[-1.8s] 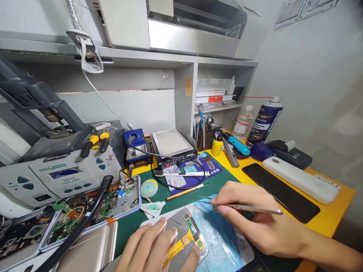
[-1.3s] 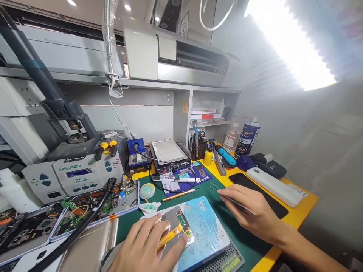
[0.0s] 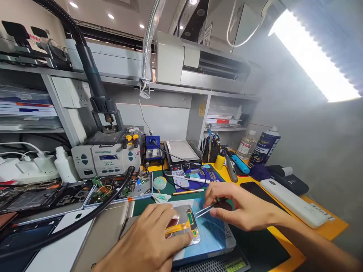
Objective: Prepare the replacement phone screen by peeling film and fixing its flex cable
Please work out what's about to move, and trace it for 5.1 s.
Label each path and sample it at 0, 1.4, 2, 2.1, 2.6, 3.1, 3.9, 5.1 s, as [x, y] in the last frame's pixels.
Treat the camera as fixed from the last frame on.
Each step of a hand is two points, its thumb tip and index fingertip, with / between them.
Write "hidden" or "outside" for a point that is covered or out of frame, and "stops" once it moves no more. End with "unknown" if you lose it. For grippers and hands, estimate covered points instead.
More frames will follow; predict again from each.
metal tweezers: [211, 208] [202, 208] [201, 208] [201, 208] [200, 209] [201, 210] [198, 213] [198, 214]
left hand: [169, 245]/[192, 237] [172, 235]/[191, 233] stops
right hand: [212, 215]/[206, 213] [216, 221]/[204, 223] [216, 218]/[202, 219] [216, 219]/[202, 220] [215, 221]/[201, 221] [216, 222]/[202, 223] stops

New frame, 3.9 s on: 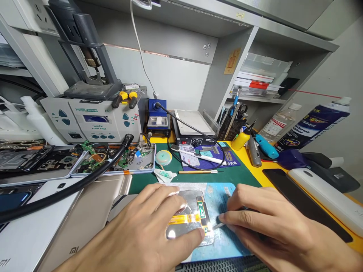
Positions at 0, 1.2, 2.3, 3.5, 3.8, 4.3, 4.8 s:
metal tweezers: [226, 220] [225, 221] [256, 200] [221, 196] stops
left hand: [175, 233]/[198, 234] [175, 234]/[201, 235] [174, 241]/[203, 238] [172, 260]/[188, 260] [172, 260]/[181, 264] [170, 263]/[178, 268] [169, 260]/[176, 264]
right hand: [239, 224]/[222, 223] [239, 225]/[223, 225] [237, 190]/[233, 191] [213, 243]/[223, 254] [212, 242]/[223, 256] [210, 241]/[224, 256] [210, 235]/[224, 254]

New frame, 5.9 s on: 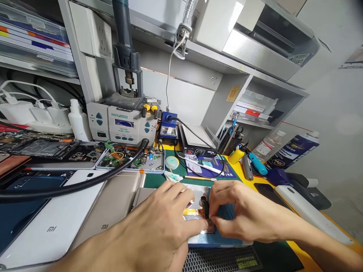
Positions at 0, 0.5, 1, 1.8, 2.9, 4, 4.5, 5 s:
phone screen with orange flex cable: [189, 211] [188, 209] [191, 212] [186, 213] [186, 213] [192, 205] [201, 177] [206, 185]
left hand: [183, 236]/[197, 235] [186, 226]/[205, 224] [178, 226]/[204, 199] [178, 229]/[189, 215] [177, 233]/[188, 217] [151, 201]/[187, 168] [215, 197]/[204, 201] [220, 216]/[212, 209]
right hand: [219, 223]/[213, 228] [220, 207]/[219, 209] [215, 204]/[212, 208] [199, 202]/[204, 213] [221, 223]/[199, 217] [208, 204]/[201, 196] [220, 191]/[213, 184] [221, 202]/[221, 195]

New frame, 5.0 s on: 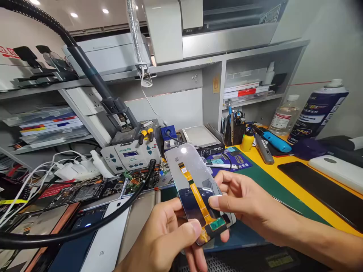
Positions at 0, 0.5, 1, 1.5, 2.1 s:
left hand: [209, 221]/[214, 212] [216, 229]/[212, 214] [213, 228]/[216, 212] [210, 223]/[218, 221] [210, 219]/[212, 210]
right hand: [209, 207]/[216, 197] [210, 205]/[216, 198] [211, 204]/[217, 197] [211, 201]/[214, 196] [208, 200]/[210, 193]

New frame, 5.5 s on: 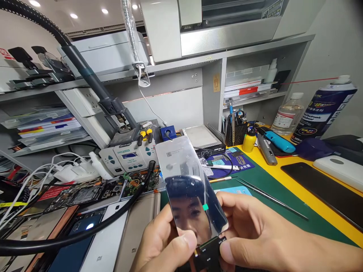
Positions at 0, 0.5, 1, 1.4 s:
phone screen with orange flex cable: [189, 193] [181, 181] [184, 188] [184, 186]
right hand: [216, 260]/[197, 233] [206, 261]/[212, 249] outside/[198, 243] outside/[197, 249]

